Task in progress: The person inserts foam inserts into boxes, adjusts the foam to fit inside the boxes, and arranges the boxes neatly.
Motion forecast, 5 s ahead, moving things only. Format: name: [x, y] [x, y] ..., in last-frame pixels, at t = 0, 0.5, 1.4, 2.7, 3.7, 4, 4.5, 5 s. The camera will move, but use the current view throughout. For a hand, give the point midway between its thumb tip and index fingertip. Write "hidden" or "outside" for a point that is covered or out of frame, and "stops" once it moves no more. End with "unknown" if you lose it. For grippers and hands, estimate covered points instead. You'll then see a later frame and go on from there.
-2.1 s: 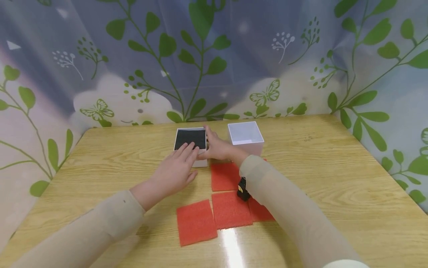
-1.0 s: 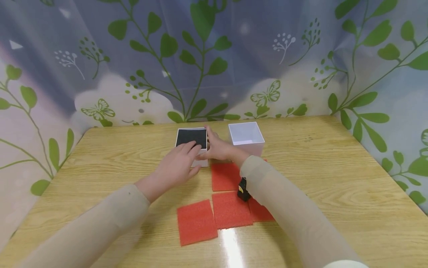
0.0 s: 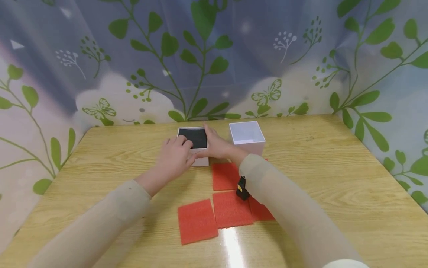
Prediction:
left hand: [194, 150] [189, 149] [196, 145] [210, 147] [202, 152] [198, 151] [191, 152] [188, 151]

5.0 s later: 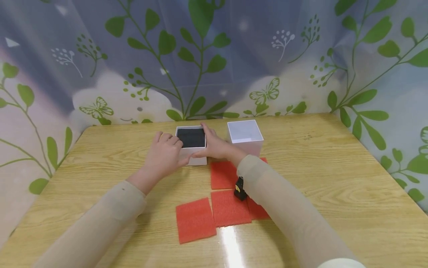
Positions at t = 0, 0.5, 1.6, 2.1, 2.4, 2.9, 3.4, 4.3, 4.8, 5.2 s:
left hand: [186, 150] [191, 148] [209, 140] [207, 140] [207, 142] [207, 143] [205, 148] [204, 149] [209, 143] [216, 139]
right hand: [198, 138] [198, 137] [201, 136] [204, 137] [228, 123] [254, 122] [255, 128] [255, 134] stops

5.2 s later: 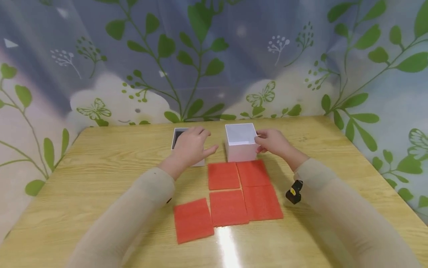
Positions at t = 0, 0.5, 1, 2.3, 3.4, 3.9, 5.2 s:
red foam square: [262, 203] [262, 203] [262, 203] [262, 203] [262, 203] [258, 203] [260, 183]
left hand: [213, 140] [220, 139] [229, 140] [235, 136] [234, 135] unknown
right hand: [253, 136] [253, 137] [254, 142] [253, 137] [259, 173] [254, 202] [256, 181]

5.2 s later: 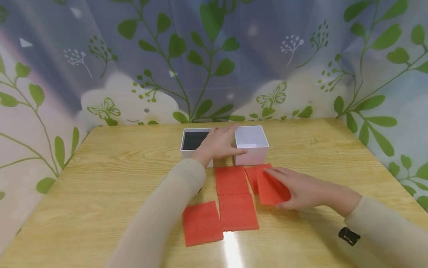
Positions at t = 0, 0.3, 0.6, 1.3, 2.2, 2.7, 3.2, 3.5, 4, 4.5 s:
red foam square: [274, 188] [273, 183] [275, 173] [273, 157] [263, 144] [258, 141] [255, 139] [253, 138] stops
right hand: [267, 185] [267, 178] [268, 171] [268, 156] [258, 144] [254, 140] [251, 138] [249, 136] stops

